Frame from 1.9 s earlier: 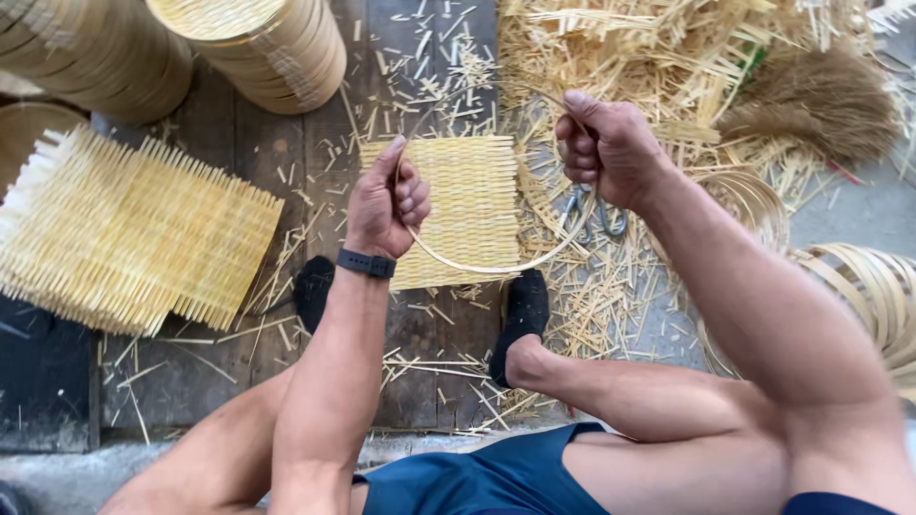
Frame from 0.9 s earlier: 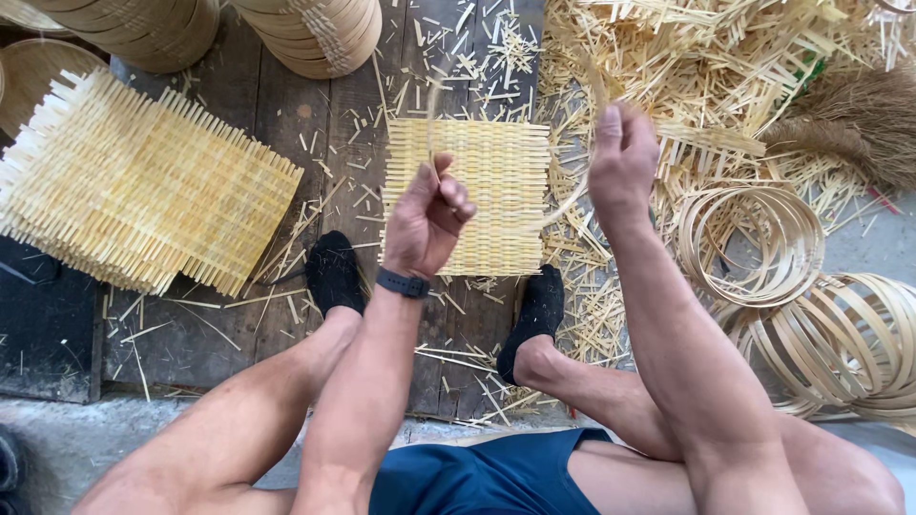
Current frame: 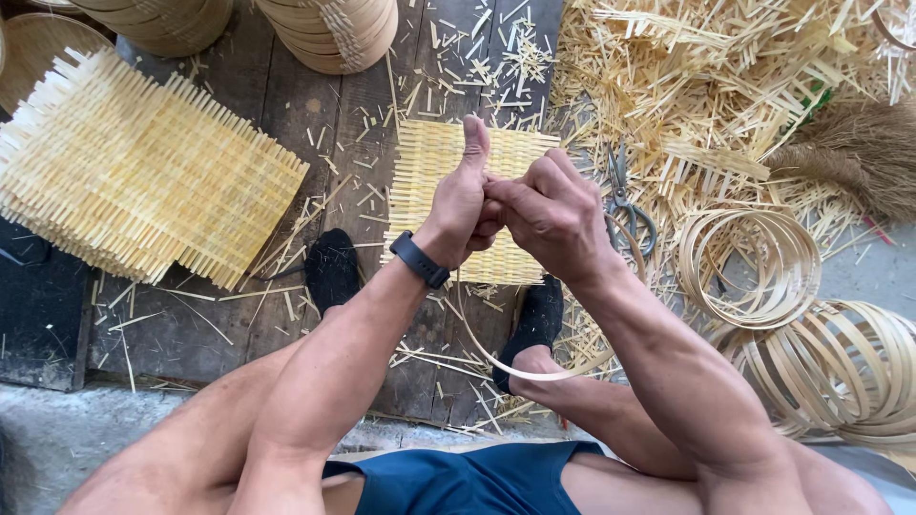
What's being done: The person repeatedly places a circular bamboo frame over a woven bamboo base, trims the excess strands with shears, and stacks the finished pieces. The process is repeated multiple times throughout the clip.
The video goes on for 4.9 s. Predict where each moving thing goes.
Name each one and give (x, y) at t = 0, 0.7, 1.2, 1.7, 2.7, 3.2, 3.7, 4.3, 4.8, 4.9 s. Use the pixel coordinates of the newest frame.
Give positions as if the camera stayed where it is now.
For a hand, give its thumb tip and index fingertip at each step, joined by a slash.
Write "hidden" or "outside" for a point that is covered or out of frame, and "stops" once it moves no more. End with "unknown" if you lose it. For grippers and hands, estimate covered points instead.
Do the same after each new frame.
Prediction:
thin bamboo hoop: (547, 279) (500, 193) (472, 164) (467, 192) (463, 197) (464, 196) (467, 194) (466, 203) (466, 206) (468, 198)
woven bamboo mat: (471, 203) (471, 203) (471, 203) (471, 203) (471, 203) (464, 181) (467, 179) (467, 198) (468, 202) (469, 193)
left hand: (463, 124)/(475, 200) (410, 127)/(424, 158) (376, 147)/(399, 147) (408, 192)/(401, 178) (405, 201)/(396, 193) (460, 144)/(452, 127) (461, 134)/(455, 135) (461, 126)/(452, 142) (460, 132)/(441, 133) (446, 126)/(425, 118)
right hand: (497, 203)/(492, 186) (604, 144)/(574, 170) (551, 173)/(549, 172) (528, 195)/(535, 186) (525, 197)/(530, 189) (438, 258)/(443, 193) (447, 209)/(452, 173) (489, 138)/(496, 159) (491, 130)/(486, 155) (458, 104)/(441, 126)

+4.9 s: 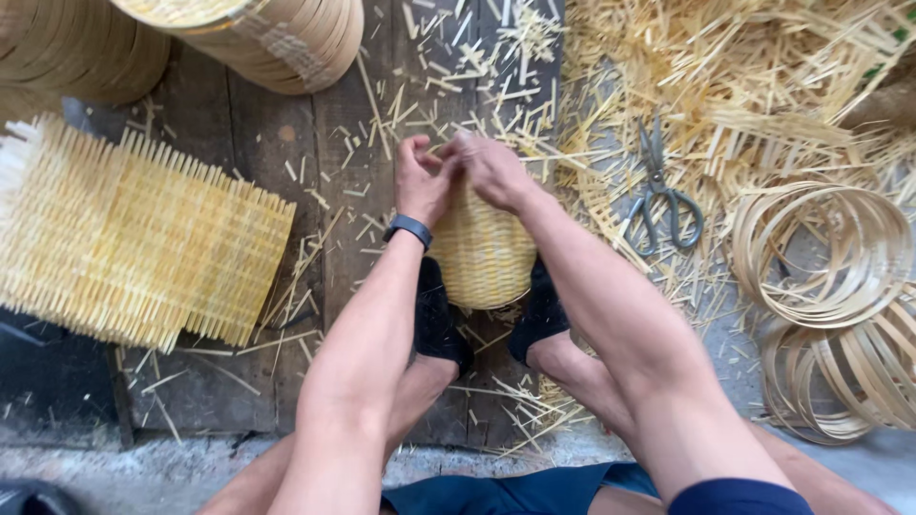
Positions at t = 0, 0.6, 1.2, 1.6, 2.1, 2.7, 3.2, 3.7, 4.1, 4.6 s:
thin bamboo hoop: (484, 235) (478, 241) (498, 240) (487, 270) (479, 249) (480, 247) (485, 244) stops
woven bamboo mat: (484, 235) (478, 241) (499, 241) (488, 264) (484, 243) stops
round wooden mold with block base: hidden hidden hidden (487, 263) (482, 244) stops
large metal shears: (658, 189) (658, 189) (658, 189) (643, 211) (646, 255) (607, 261) (563, 237) (573, 224) (573, 217) (574, 216)
left hand: (450, 156)/(427, 148) (409, 209)/(411, 226) (506, 209)/(489, 175) (458, 314)/(469, 305) (510, 254)/(448, 204) (513, 259)/(466, 200) (521, 258)/(474, 196) (508, 274)/(500, 201) (508, 280)/(495, 202) (500, 277)/(482, 204)
right hand: (459, 138)/(445, 159) (413, 191)/(442, 189) (708, 234)/(722, 222) (639, 260)/(674, 237) (621, 285)/(631, 286) (577, 286)/(595, 295) (571, 264)/(603, 248) (592, 233)/(611, 227) (592, 233)/(610, 225) (601, 225)/(613, 217)

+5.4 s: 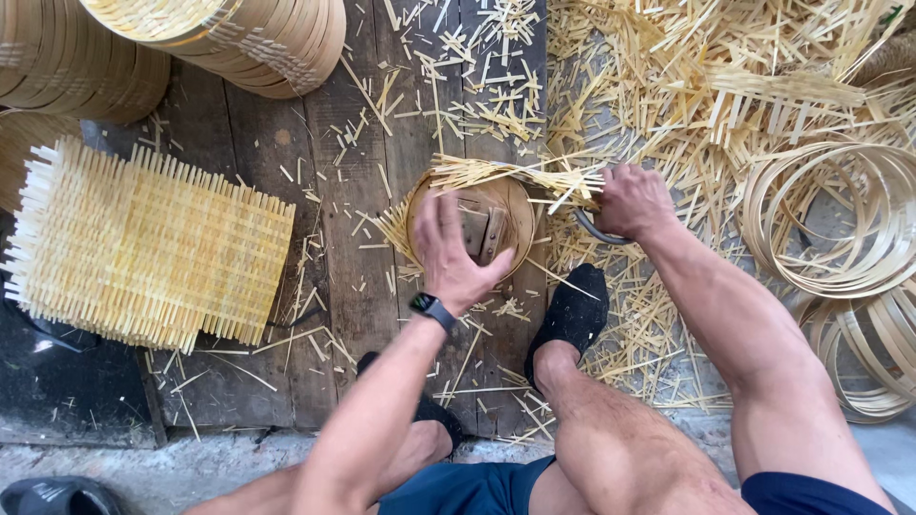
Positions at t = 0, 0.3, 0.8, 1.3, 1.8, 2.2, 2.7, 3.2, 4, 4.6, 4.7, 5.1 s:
thin bamboo hoop: (471, 227) (482, 232) (474, 232) (469, 227) (472, 228) (471, 236) (469, 241) (467, 243) (467, 243) (481, 263) (489, 268) (488, 271)
woven bamboo mat: (469, 223) (480, 229) (473, 229) (469, 224) (472, 227) (471, 236) (469, 241) (467, 243) (467, 243) (481, 263) (489, 268) (488, 271)
round wooden mold with block base: (472, 229) (484, 233) (476, 235) (469, 228) (472, 228) (472, 235) (470, 240) (469, 244) (469, 244) (479, 268) (487, 272) (486, 274)
large metal shears: (572, 193) (550, 182) (562, 188) (559, 185) (560, 185) (556, 190) (550, 184) (581, 181) (657, 191) (677, 150) stops
left hand: (500, 258)/(456, 189) (504, 258)/(449, 194) (483, 274)/(468, 192) (498, 266)/(469, 188) (484, 270)/(488, 197) (504, 259)/(474, 193) (503, 271)/(492, 204) (497, 278)/(500, 213) (495, 273)/(492, 214) (498, 210)/(485, 199) (512, 218)/(499, 207) (513, 206)/(505, 202)
right hand: (599, 203)/(612, 185) (579, 211)/(587, 178) (587, 208)/(599, 197) (593, 196)/(601, 191) (586, 194)/(602, 184) (584, 204)/(596, 183) (573, 212)/(595, 187) (580, 229)/(611, 217) (651, 208)/(682, 209) (564, 238)/(572, 226) (541, 252)/(546, 248) (538, 252)/(546, 255)

